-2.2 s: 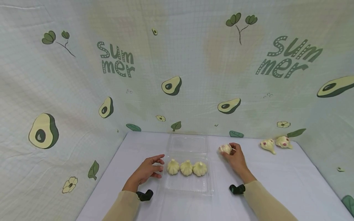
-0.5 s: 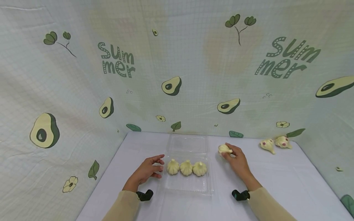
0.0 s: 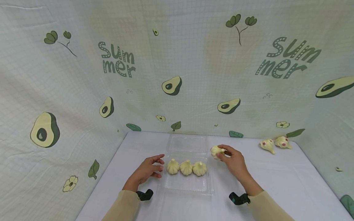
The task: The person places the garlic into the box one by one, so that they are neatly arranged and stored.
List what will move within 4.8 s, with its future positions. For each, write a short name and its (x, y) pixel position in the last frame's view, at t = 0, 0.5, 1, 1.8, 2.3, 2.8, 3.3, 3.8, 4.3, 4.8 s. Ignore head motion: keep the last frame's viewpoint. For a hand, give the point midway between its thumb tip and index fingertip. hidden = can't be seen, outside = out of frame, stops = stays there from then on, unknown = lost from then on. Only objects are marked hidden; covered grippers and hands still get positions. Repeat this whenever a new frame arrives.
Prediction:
garlic bulb with purple spots: (217, 152) (207, 155) (196, 161) (180, 173) (173, 180) (171, 181) stops
right hand: (220, 152) (211, 156) (199, 161) (180, 172) (173, 179) (172, 182) (172, 182) (171, 181) (175, 173) (202, 154)

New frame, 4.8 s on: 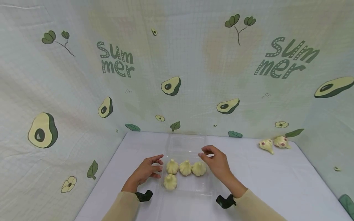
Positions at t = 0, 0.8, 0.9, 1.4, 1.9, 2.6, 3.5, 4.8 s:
garlic bulb with purple spots: (266, 145) (266, 145) (266, 145) (266, 145) (267, 142) (265, 143) (260, 147) (249, 150)
right hand: (202, 154) (243, 141) (248, 140) (267, 139) (268, 141) (268, 143) (263, 147) (248, 149)

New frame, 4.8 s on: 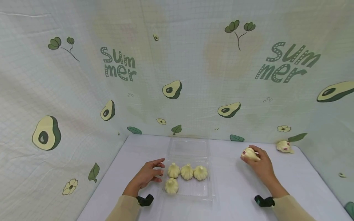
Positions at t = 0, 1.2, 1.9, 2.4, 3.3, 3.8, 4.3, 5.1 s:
garlic bulb with purple spots: (250, 154) (240, 157) (238, 159) (236, 159) (229, 164) (221, 166) (211, 170) (190, 184)
right hand: (250, 153) (240, 158) (239, 161) (238, 160) (233, 163) (226, 166) (215, 169) (190, 184)

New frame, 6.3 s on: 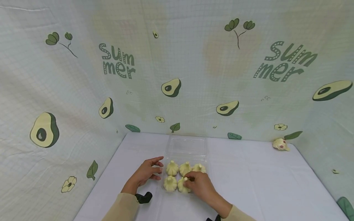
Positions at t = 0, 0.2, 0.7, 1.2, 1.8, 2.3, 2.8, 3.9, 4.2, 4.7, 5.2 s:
right hand: (183, 185) (183, 184) (184, 184) (186, 180) (205, 159) (228, 146) (251, 139) (287, 138) (287, 139) (285, 141) (283, 143)

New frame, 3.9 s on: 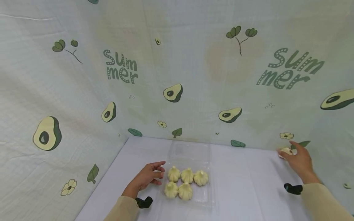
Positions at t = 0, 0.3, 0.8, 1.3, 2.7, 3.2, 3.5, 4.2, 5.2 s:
garlic bulb with purple spots: (285, 152) (285, 153) (284, 152) (282, 153) (271, 161) (266, 164) (262, 164) (256, 163) (247, 163)
right hand: (293, 147) (294, 149) (292, 151) (290, 153) (277, 161) (271, 164) (267, 164) (258, 163) (252, 162)

